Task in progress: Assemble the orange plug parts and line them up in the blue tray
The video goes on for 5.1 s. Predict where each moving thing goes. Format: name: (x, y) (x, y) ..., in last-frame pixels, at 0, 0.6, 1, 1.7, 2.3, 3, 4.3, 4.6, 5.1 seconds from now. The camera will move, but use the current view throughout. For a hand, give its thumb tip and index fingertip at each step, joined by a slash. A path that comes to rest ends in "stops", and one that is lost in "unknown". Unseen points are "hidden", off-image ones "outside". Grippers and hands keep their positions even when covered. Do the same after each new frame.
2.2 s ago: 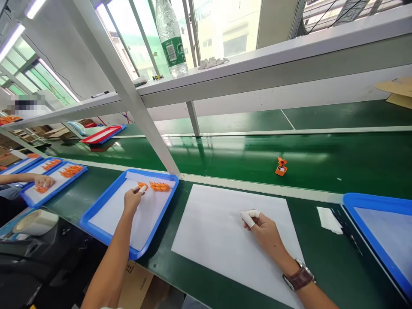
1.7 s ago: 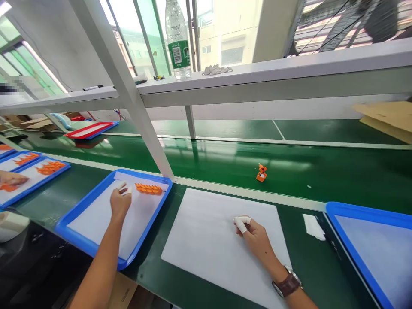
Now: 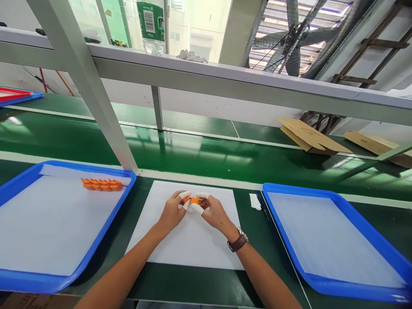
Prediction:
orange plug: (194, 201) (203, 201) (206, 198) (203, 199) (203, 203) (201, 201) (196, 201) (120, 177) (68, 189)
left hand: (188, 203)/(192, 194) (195, 202)/(193, 200) (196, 210)/(196, 197) (194, 211)/(196, 202) (194, 211)/(200, 201) (195, 210)/(194, 199) (192, 208)/(193, 196) (124, 183)/(109, 172) (79, 182)/(79, 183)
right hand: (195, 207)/(196, 195) (202, 210)/(198, 203) (204, 204)/(202, 199) (201, 207)/(199, 203) (202, 209)/(199, 206) (207, 203)/(201, 206) (205, 205)/(200, 203) (203, 208)/(199, 205) (202, 209)/(198, 205)

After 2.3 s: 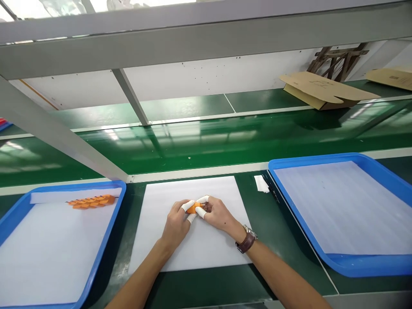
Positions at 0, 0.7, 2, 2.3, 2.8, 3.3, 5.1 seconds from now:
orange plug: (194, 208) (190, 205) (187, 204) (95, 197) (55, 218) (62, 206) (62, 206)
left hand: (191, 212)/(195, 202) (192, 211)/(188, 200) (186, 212)/(184, 199) (100, 204)/(79, 197) (62, 209)/(64, 209) (30, 209)/(6, 203) unknown

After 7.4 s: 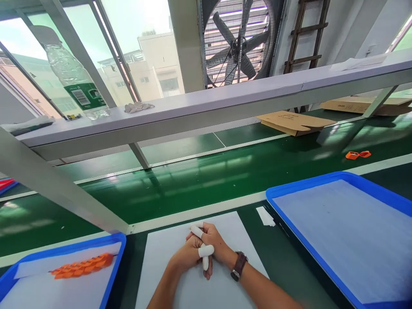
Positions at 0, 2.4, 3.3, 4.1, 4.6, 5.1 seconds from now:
left hand: (212, 246)/(209, 271) (215, 243)/(216, 250) (218, 260)/(217, 268) (215, 265)/(218, 269) (213, 259)/(218, 261) (213, 246)/(217, 245)
right hand: (191, 227)/(190, 236) (207, 262)/(206, 267) (199, 232)/(196, 235) (201, 233)/(197, 233) (203, 228)/(199, 228) (199, 233)/(191, 226)

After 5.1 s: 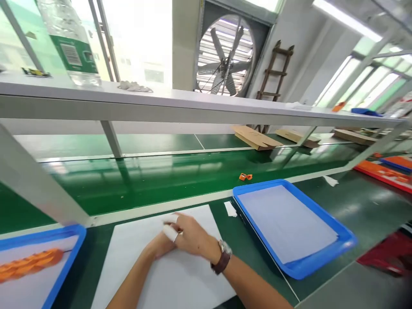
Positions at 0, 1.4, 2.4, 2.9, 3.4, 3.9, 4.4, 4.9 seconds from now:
orange plug: (245, 177) (178, 234) (176, 237) (177, 239) (178, 238) (171, 236) (178, 243) (41, 256)
left hand: (190, 230)/(192, 231) (180, 238)/(183, 224) (176, 244)/(174, 230) (172, 245)/(176, 232) (172, 245)/(177, 233) (174, 243)/(171, 229) (179, 249)/(179, 234) (53, 262)/(24, 256)
right hand: (178, 219)/(171, 213) (185, 241)/(180, 228) (183, 238)/(180, 230) (182, 240)/(178, 235) (181, 240)/(178, 236) (188, 223)/(182, 229) (183, 231)/(180, 235) (182, 240)/(178, 238)

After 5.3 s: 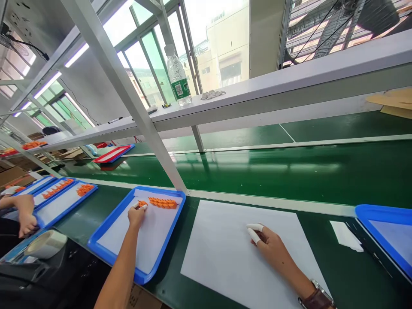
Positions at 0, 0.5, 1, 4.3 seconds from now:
orange plug: (163, 199) (153, 202) (144, 205) hidden
right hand: (251, 232)/(246, 227) (251, 234)/(246, 228) (250, 228)/(248, 228) (244, 197)/(236, 202)

